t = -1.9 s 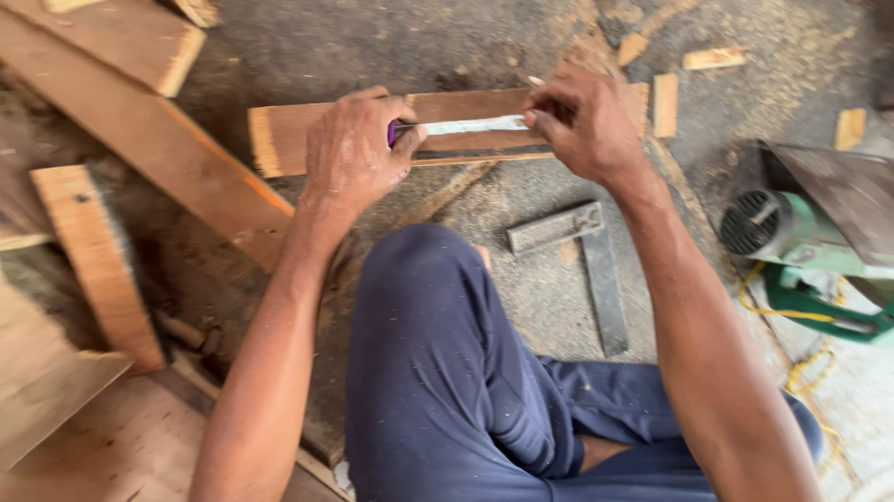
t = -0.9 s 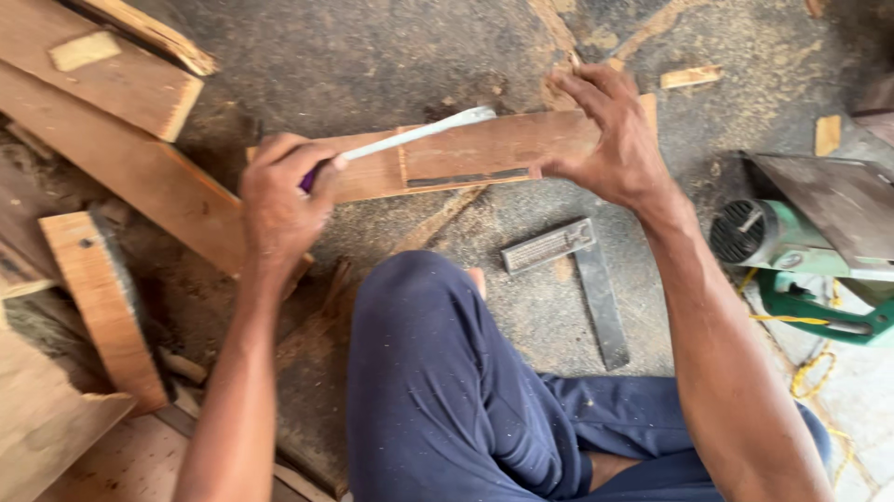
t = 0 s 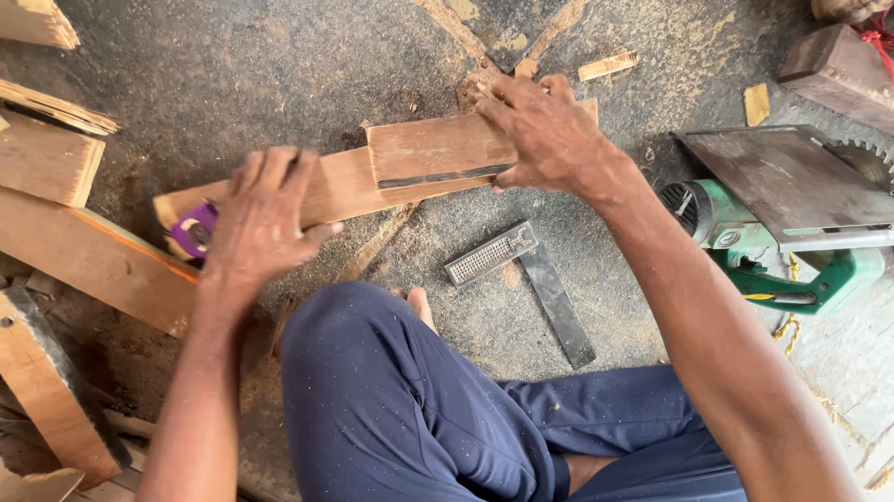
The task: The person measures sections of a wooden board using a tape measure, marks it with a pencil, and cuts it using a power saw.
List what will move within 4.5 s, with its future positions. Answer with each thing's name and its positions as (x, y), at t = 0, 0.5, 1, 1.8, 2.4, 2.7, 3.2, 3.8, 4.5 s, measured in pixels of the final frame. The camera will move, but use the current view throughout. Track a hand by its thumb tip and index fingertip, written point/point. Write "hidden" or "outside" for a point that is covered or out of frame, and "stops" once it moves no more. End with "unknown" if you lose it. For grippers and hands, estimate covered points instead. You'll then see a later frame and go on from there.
short wooden pencil: hidden hidden (602, 226) (619, 212) (588, 185) (559, 157) (510, 165) (525, 276) (524, 322)
metal try square: (538, 271) (538, 271) (538, 271) (594, 146) (486, 137) (491, 140) (489, 137) (482, 141) (467, 152)
green circular saw: (775, 220) (775, 220) (775, 220) (775, 220) (775, 220) (775, 220) (775, 220) (775, 220) (789, 235)
long plywood board: (328, 190) (302, 181) stops
dark-edged plywood piece: (468, 146) (469, 144) (503, 138) (513, 134) (508, 131) (511, 133) (509, 130) (506, 132) (497, 140)
left hand: (339, 233)/(310, 154) (365, 189)/(342, 89) (476, 90)/(457, 103) (483, 83)/(472, 60) (477, 67)/(442, 73) (480, 65)/(445, 77) (475, 65)/(446, 75) (460, 60)/(434, 77) (447, 61)/(428, 84)
right hand: (496, 192)/(483, 106) (510, 185)/(497, 96) (554, 266)/(590, 246) (559, 242)/(595, 224) (578, 197)/(585, 168) (565, 165)/(569, 146) (525, 169)/(526, 150) (549, 282)/(546, 267) (787, 280)/(764, 270)

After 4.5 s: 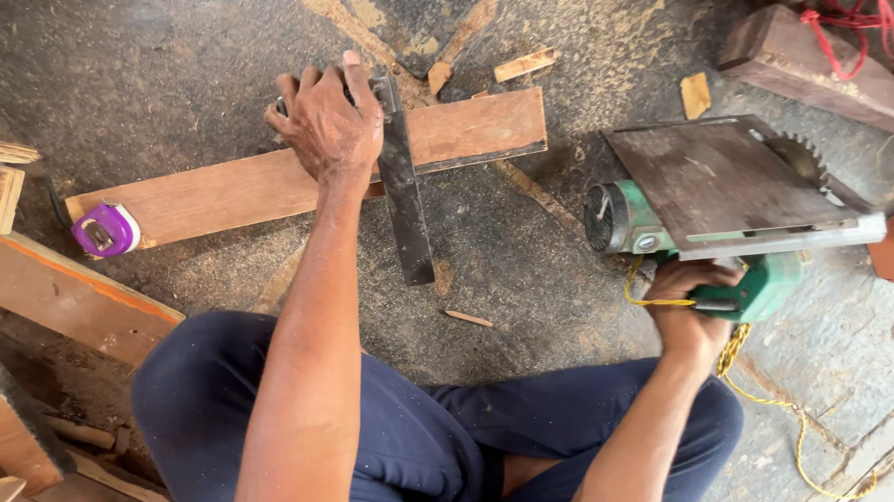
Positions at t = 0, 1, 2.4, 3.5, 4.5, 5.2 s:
metal try square: (395, 151) (400, 186) (390, 186) (347, 107) (185, 100) (185, 100)
green circular saw: (712, 216) (407, 241) (398, 214) (720, 239) (736, 277) (736, 277)
dark-edged plywood piece: (433, 137) (432, 135) (373, 158) (361, 141) (456, 368) outside
dark-edged plywood offcut: hidden hidden hidden (478, 123) (542, 300) (517, 450)
left hand: (351, 62)/(347, 86) (366, 80)/(365, 102) (371, 76)/(374, 91) (287, 52)/(280, 67) (472, 397)/(445, 287) outside/(519, 424)
right hand: (735, 265)/(712, 255) (502, 270)/(508, 237) (479, 203)/(494, 196) (699, 286)/(694, 280) (536, 374)/(552, 329) outside/(515, 429)

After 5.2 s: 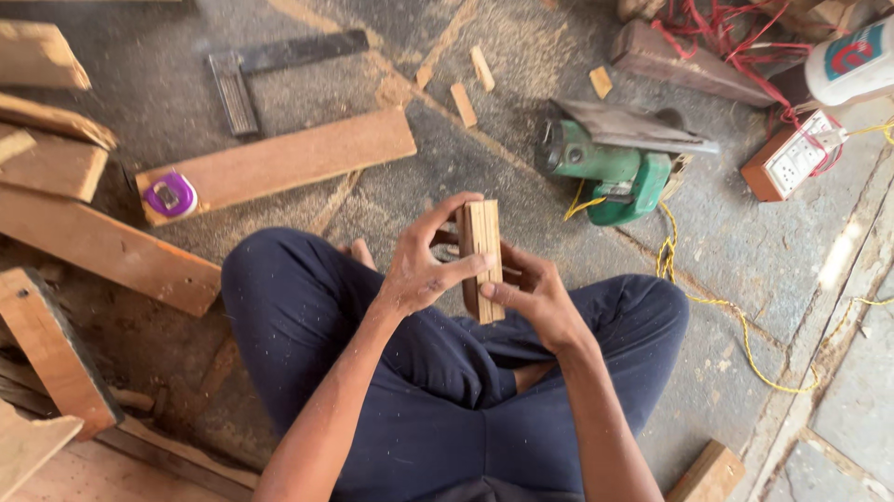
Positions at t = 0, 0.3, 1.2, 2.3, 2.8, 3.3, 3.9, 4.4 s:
dark-edged plywood piece: (474, 262) (467, 249) (556, 259) (698, 438) (703, 440) (706, 464) stops
dark-edged plywood offcut: (490, 261) (485, 248) (512, 258) (695, 438) (702, 440) (706, 464) stops
plywood block with nail holes: (710, 474) (710, 474) (710, 474) (710, 474) (710, 474) (710, 474) (757, 466) (675, 413)
left hand: (488, 261)/(478, 197) (477, 245)/(465, 194) (526, 283)/(530, 225) unknown
right hand: (484, 289)/(485, 238) (478, 270)/(484, 239) (529, 318)/(540, 276) (645, 439)/(689, 443) (649, 440)/(693, 438) (651, 440)/(690, 447) (737, 482)/(796, 474) (660, 464)/(687, 383)

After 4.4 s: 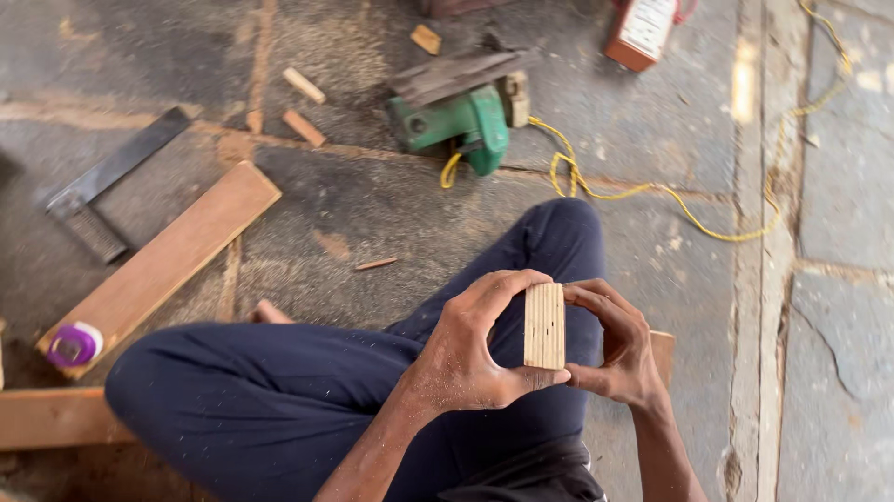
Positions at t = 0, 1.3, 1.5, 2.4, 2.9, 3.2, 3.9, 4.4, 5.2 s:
purple tape measure: (74, 344) (50, 330) (49, 329) (220, 138) (222, 162) (209, 161) (234, 157) stops
plywood block with nail holes: (545, 326) (178, 205) stops
left hand: (569, 385)/(548, 276) (117, 307)/(63, 296) (90, 328)/(46, 330) (165, 253)/(176, 265) (162, 250)/(172, 257) (153, 245)/(140, 240) (186, 251)/(155, 214) (251, 236)/(203, 191) (259, 226)/(224, 174)
right hand: (554, 376)/(558, 293) (237, 196)/(207, 152) (241, 187)/(228, 159) (250, 160)/(260, 150) (238, 181)/(252, 174) (232, 178)/(245, 168) (241, 172)/(246, 167) (233, 170)/(241, 166) (344, 242)/(350, 243)

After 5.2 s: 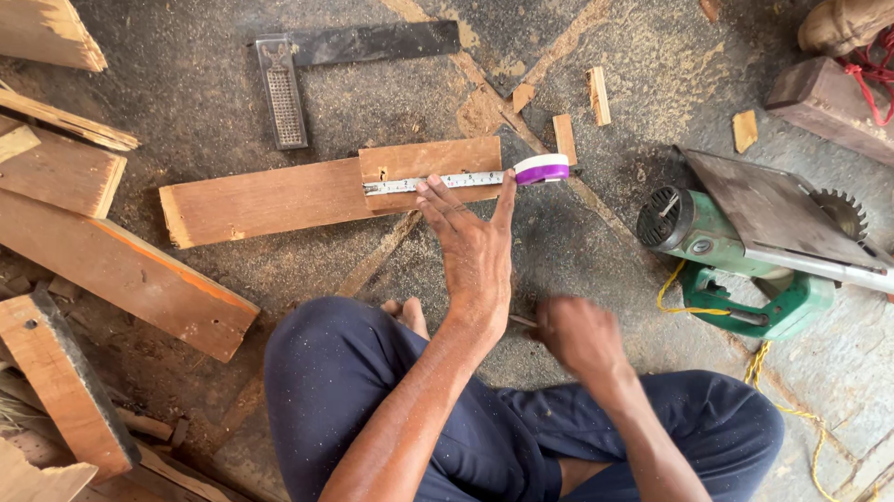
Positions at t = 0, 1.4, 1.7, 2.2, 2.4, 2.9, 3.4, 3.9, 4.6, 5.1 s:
purple tape measure: (542, 169) (550, 178) (544, 180) (546, 172) (544, 173) (544, 179) (523, 276) (571, 359) stops
short wooden pencil: (525, 321) (548, 82) (532, 131) (520, 156) (519, 157) (528, 140) (543, 246) (619, 316) (602, 314) (566, 259)
metal try square: (328, 49) (328, 49) (328, 49) (328, 49) (328, 49) (328, 49) (328, 49) (322, 46) (461, 171) (464, 174)
left hand: (488, 244)/(504, 171) (491, 235)/(508, 168) (492, 239)/(507, 169) (493, 234)/(511, 172) (494, 234)/(511, 173) (496, 241)/(513, 170) (463, 288)/(455, 270) (284, 88)/(246, 90) (445, 137)/(438, 99) (454, 139)/(451, 91)
right hand: (546, 313)/(546, 313) (548, 105)/(544, 84) (521, 148)/(523, 144) (511, 164)/(505, 158) (509, 165)/(503, 160) (531, 141)/(517, 132) (554, 296)/(540, 260) (592, 347)/(601, 326) (583, 337)/(587, 315) (568, 291)/(562, 246)

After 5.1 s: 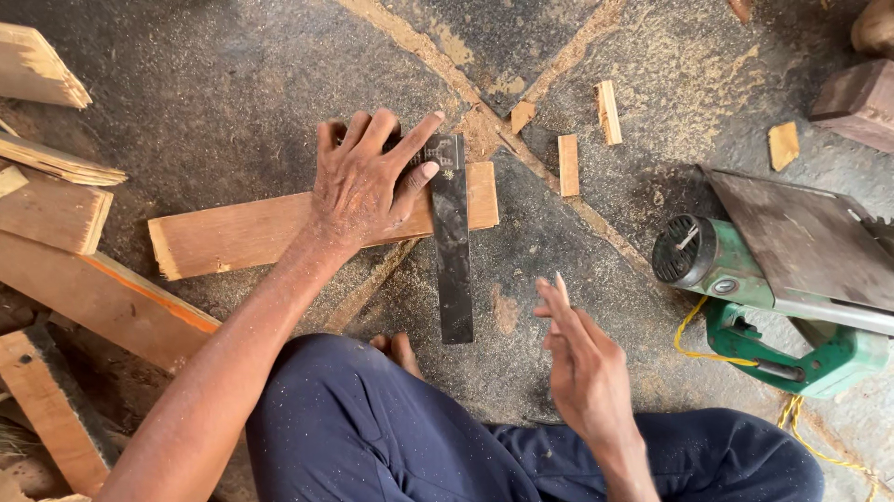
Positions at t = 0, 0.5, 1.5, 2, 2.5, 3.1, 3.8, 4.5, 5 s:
short wooden pencil: (563, 291) (511, 211) (506, 273) (479, 234) (615, 386) (615, 376) stops
metal try square: (450, 202) (449, 199) (449, 199) (446, 194) (472, 204) (489, 193) (484, 195) (499, 193) (514, 193)
green circular saw: (775, 279) (775, 279) (775, 279) (775, 279) (775, 279) (775, 279) (777, 287) (679, 301) (582, 309)
plywood block with nail holes: (423, 201) (421, 201) (422, 201) (417, 196) (442, 196) (483, 187) (476, 188) (488, 192) (501, 194)
left hand: (434, 169)/(431, 118) (431, 167)/(420, 127) (422, 167)/(416, 124) (416, 166)/(413, 122) (424, 251)/(450, 128) (454, 139)/(443, 129) (457, 136)/(439, 131) (463, 144)/(452, 139) (474, 148)/(458, 141)
right hand: (560, 329)/(553, 280) (513, 236)/(523, 203) (503, 292)/(511, 259) (480, 252)/(477, 234) (608, 399)/(609, 370) (740, 383)/(700, 366) (764, 326)/(750, 319) (703, 332)/(720, 301) (639, 330)/(647, 305)

